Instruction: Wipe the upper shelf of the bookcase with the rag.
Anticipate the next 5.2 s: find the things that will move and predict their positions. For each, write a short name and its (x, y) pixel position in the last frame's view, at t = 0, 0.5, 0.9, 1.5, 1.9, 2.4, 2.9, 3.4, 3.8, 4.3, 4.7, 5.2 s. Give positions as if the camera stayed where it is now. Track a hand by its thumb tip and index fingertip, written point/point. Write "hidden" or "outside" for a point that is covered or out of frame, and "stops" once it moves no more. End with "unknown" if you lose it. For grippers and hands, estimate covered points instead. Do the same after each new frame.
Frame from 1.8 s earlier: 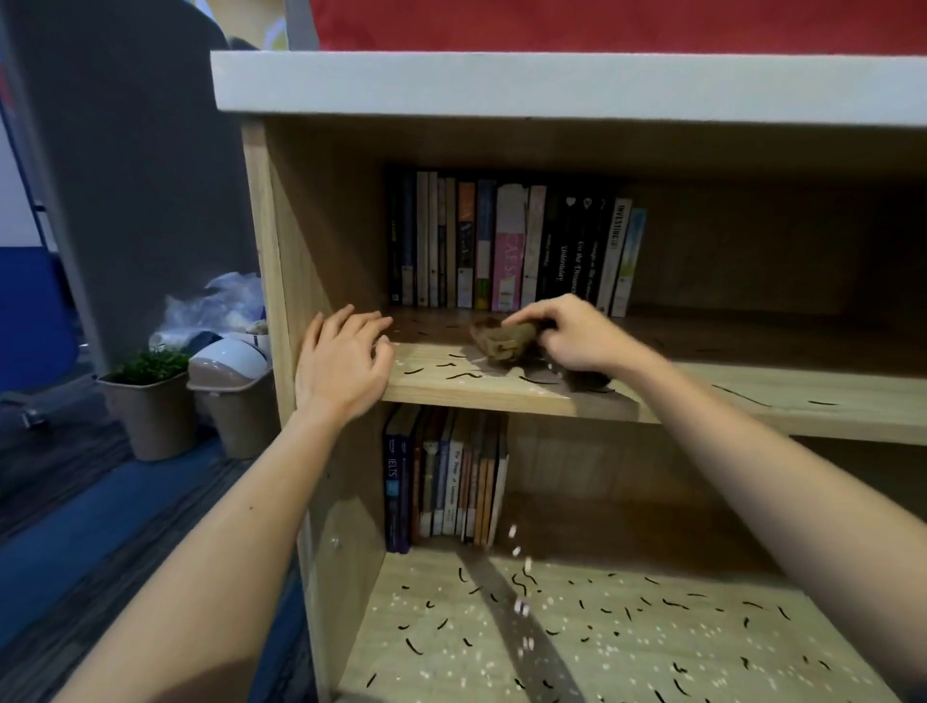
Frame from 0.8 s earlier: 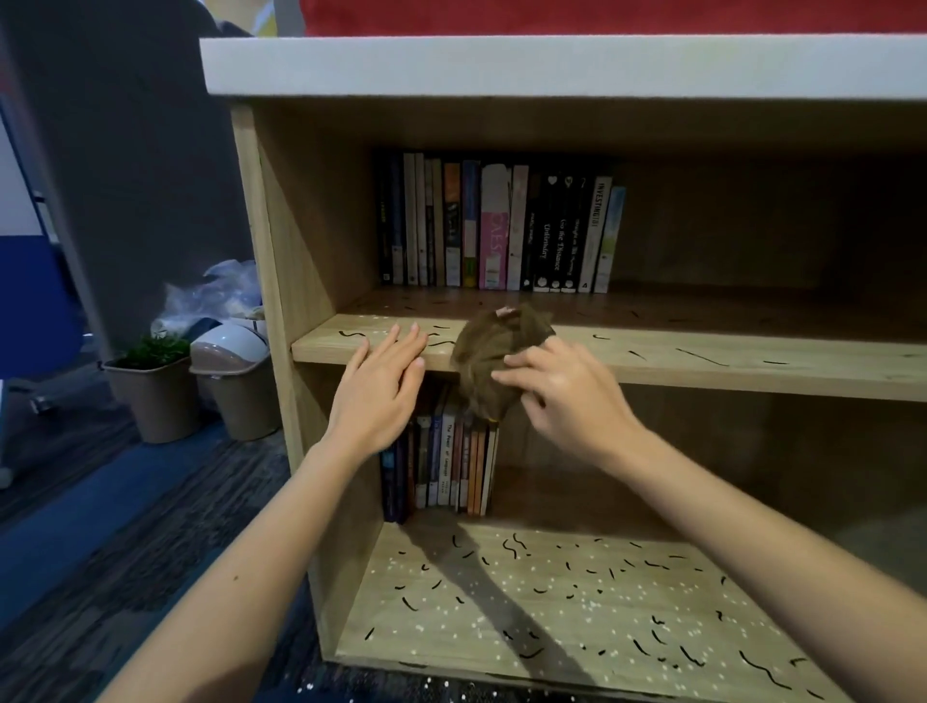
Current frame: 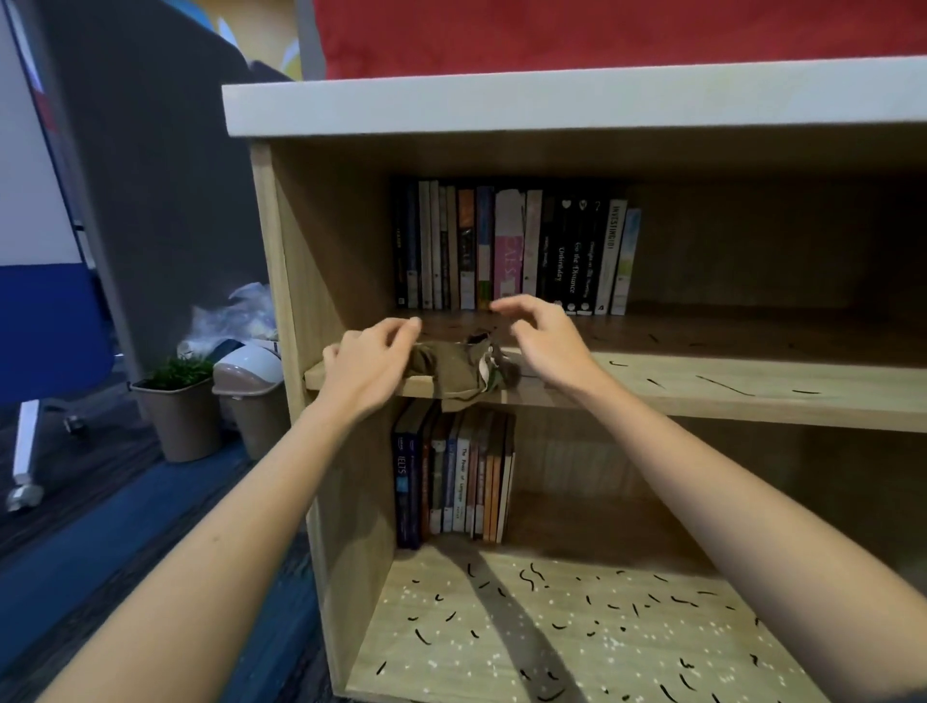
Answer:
olive-brown rag: (456, 371) (450, 415) (411, 370) (413, 381) (506, 375) (478, 379) (436, 295) (398, 338) (459, 401) (481, 450) (467, 448) (472, 394)
left hand: (415, 315)/(409, 312) (472, 393)/(485, 359) (405, 372)/(435, 340) (398, 380)/(430, 352) (506, 358)/(478, 300) (384, 348)/(397, 329) (364, 343)/(371, 300) (362, 345)/(367, 300) (375, 386)/(379, 351) (395, 408)/(389, 362) (395, 412)/(389, 364) (357, 400)/(346, 349)
right hand: (516, 320)/(491, 302) (544, 330)/(519, 329) (519, 342)/(503, 341) (518, 346)/(507, 344) (583, 312)/(550, 302) (460, 358)/(460, 340) (457, 287)/(440, 279) (417, 329)/(378, 335) (506, 381)/(453, 405) (514, 490)/(471, 464) (514, 445)/(474, 417) (475, 417)/(447, 404)

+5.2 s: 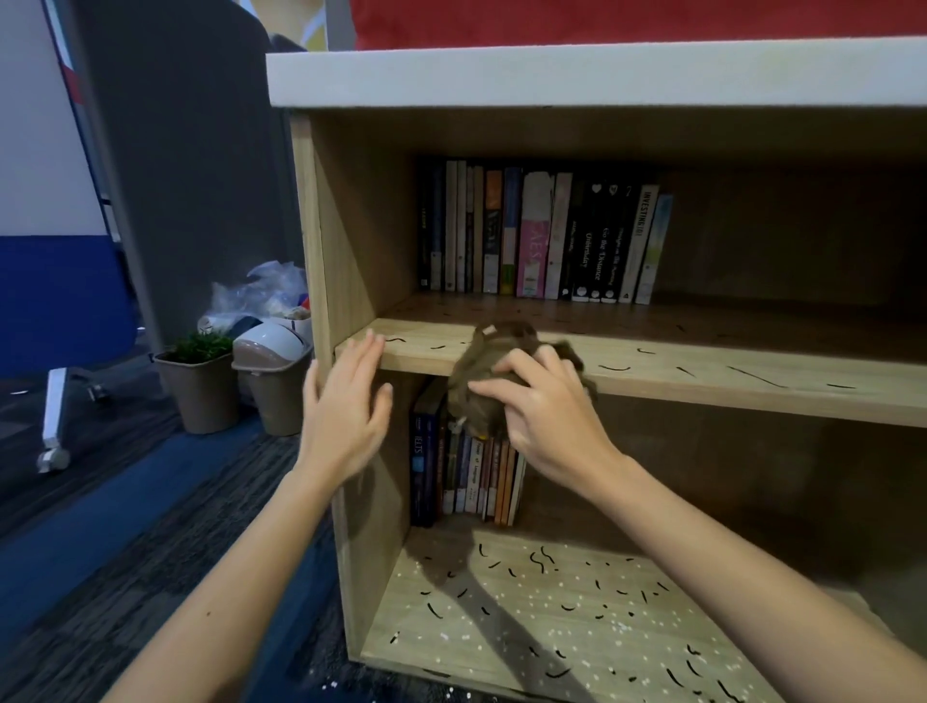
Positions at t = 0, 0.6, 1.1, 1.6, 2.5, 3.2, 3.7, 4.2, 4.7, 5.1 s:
olive-brown rag: (503, 374) (469, 373) (498, 380) (520, 295) (560, 382) (603, 420) (632, 401) (645, 452) (662, 476) (661, 534)
left hand: (387, 376)/(376, 326) (367, 384)/(361, 333) (423, 366)/(427, 328) (437, 302)/(440, 283) (510, 378)/(508, 339) (500, 395)/(506, 350) (510, 398)/(508, 351) (567, 428)/(569, 372) (576, 440)/(587, 378) (574, 526)/(587, 500)
right hand: (506, 397)/(477, 383) (496, 368)/(464, 360) (515, 395)/(488, 385) (551, 281)/(520, 264) (574, 397)/(534, 379) (620, 444)/(592, 415) (649, 426)/(621, 395) (687, 473)/(667, 432) (698, 481)/(675, 442) (677, 532)/(660, 503)

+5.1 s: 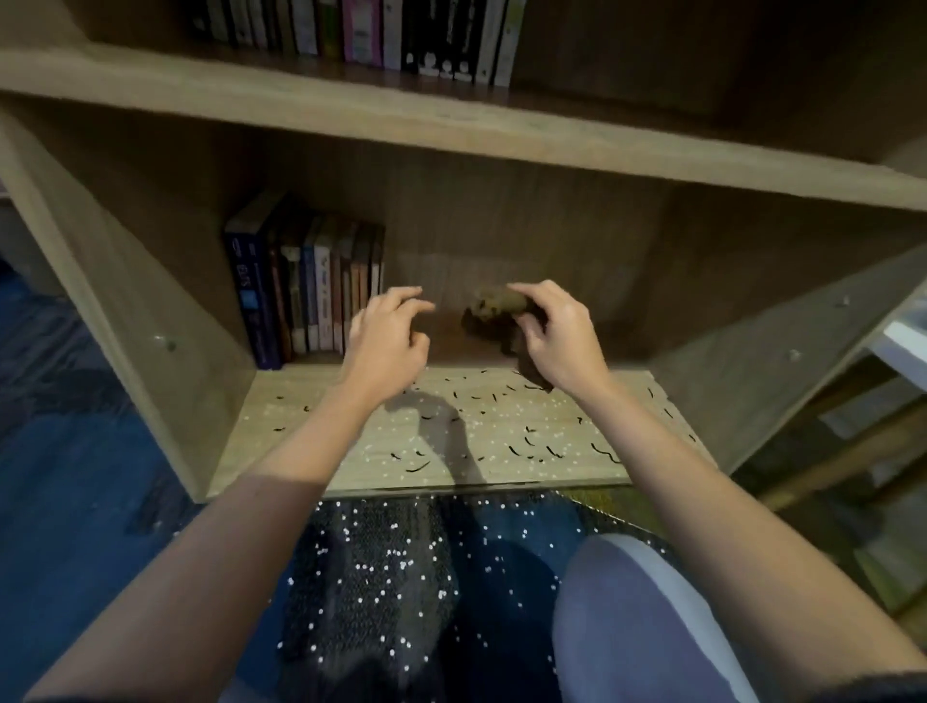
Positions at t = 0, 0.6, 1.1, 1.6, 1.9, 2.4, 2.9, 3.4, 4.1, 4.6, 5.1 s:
olive-brown rag: (504, 322) (519, 343) (737, 49) (595, 129) (591, 124) (621, 133) (619, 125) (553, 117) (656, 138) (733, 144) (697, 156)
left hand: (419, 326)/(433, 300) (458, 321)/(477, 292) (597, 36)/(610, 22) (514, 34)/(524, 21) (520, 49)/(541, 59) (523, 87)/(525, 96) (509, 96)/(520, 104) (533, 113)/(516, 101) (584, 107)/(578, 102) (600, 111)/(603, 119) (622, 68)/(616, 73)
right hand: (518, 317)/(505, 292) (535, 323)/(523, 313) (762, 18)/outside (565, 98)/(536, 101) (596, 106)/(562, 97) (631, 120)/(585, 121) (624, 116)/(583, 102) (567, 105)/(513, 101) (646, 127)/(610, 103) (744, 117)/(695, 117) (725, 81)/(690, 66)

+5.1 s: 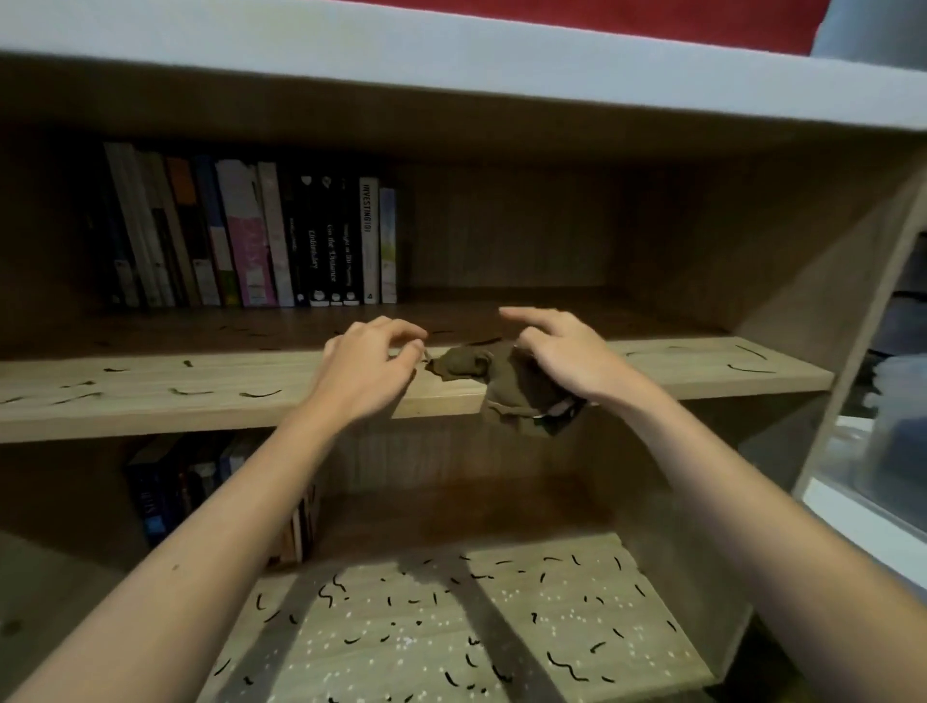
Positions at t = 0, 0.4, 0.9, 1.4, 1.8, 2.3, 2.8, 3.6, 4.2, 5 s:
olive-brown rag: (514, 384) (533, 387) (554, 403) (500, 395) (489, 396) (477, 374) (558, 383) (536, 384) (560, 396) (552, 396)
left hand: (420, 328)/(428, 324) (594, 368)/(534, 354) (587, 371)/(605, 363) (533, 363)/(561, 361) (521, 366)/(553, 369) (507, 349)/(543, 365) (581, 370)/(634, 377) (560, 362)/(600, 366) (577, 371)/(621, 380) (568, 371)/(617, 382)
right hand: (514, 326)/(491, 310) (620, 333)/(605, 333) (624, 335)/(607, 334) (623, 335)/(607, 332) (623, 336)/(608, 334) (622, 337)/(609, 334) (633, 333)/(610, 334) (643, 360)/(630, 358) (653, 370)/(631, 359) (655, 370)/(632, 357)

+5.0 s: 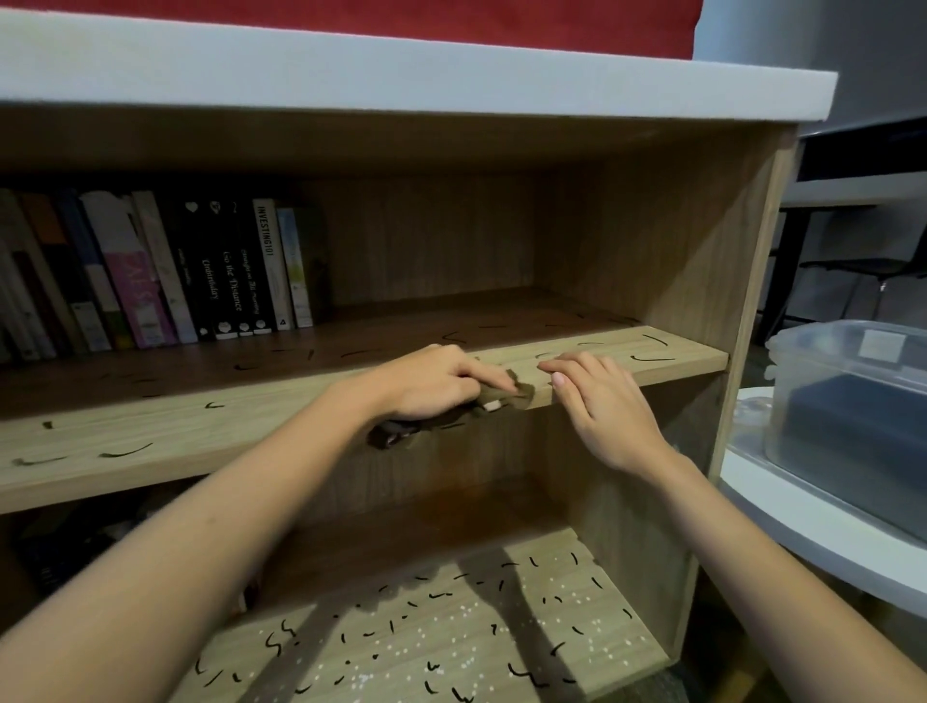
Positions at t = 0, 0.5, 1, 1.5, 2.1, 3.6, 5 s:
olive-brown rag: (456, 410) (485, 389) (580, 394) (560, 389) (561, 376) (698, 379) (698, 379)
left hand: (469, 384)/(519, 388) (487, 339)/(501, 316) (440, 376)/(451, 366) (510, 366)/(496, 355) (518, 371)/(500, 354) (599, 360)/(564, 345) (597, 360)/(565, 343)
right hand: (555, 372)/(539, 360) (588, 329)/(563, 321) (543, 363)/(557, 366) (547, 365)/(522, 362) (527, 340)/(522, 355) (684, 338)/(679, 356) (669, 338)/(672, 365)

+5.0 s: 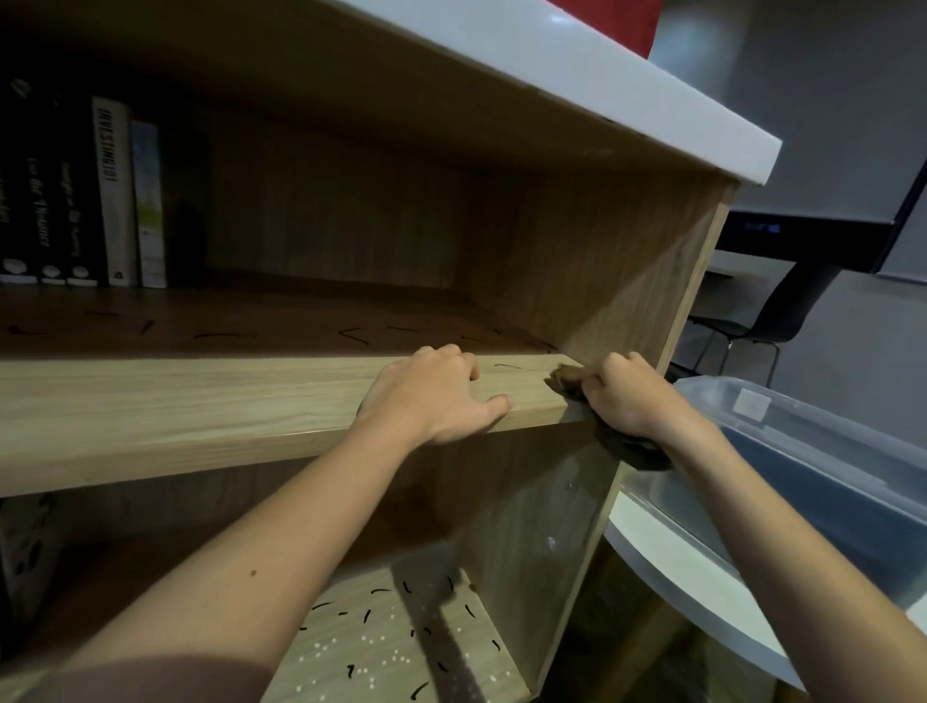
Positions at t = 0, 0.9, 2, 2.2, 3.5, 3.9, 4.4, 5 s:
olive-brown rag: (608, 420) (534, 391) (580, 411) (570, 389) (516, 344) (517, 348) (501, 361) (517, 374)
left hand: (516, 390)/(482, 363) (516, 390)/(478, 364) (498, 355)/(475, 348) (527, 399)/(466, 356) (528, 408)/(465, 351) (528, 407)/(467, 349) (527, 407)/(463, 344) (452, 403)/(415, 367)
right hand: (587, 373)/(585, 402) (512, 349)/(483, 355) (546, 372)/(527, 401) (540, 347)/(533, 375) (498, 324)/(500, 334) (496, 327)/(501, 335) (480, 335)/(454, 338) (512, 346)/(483, 341)

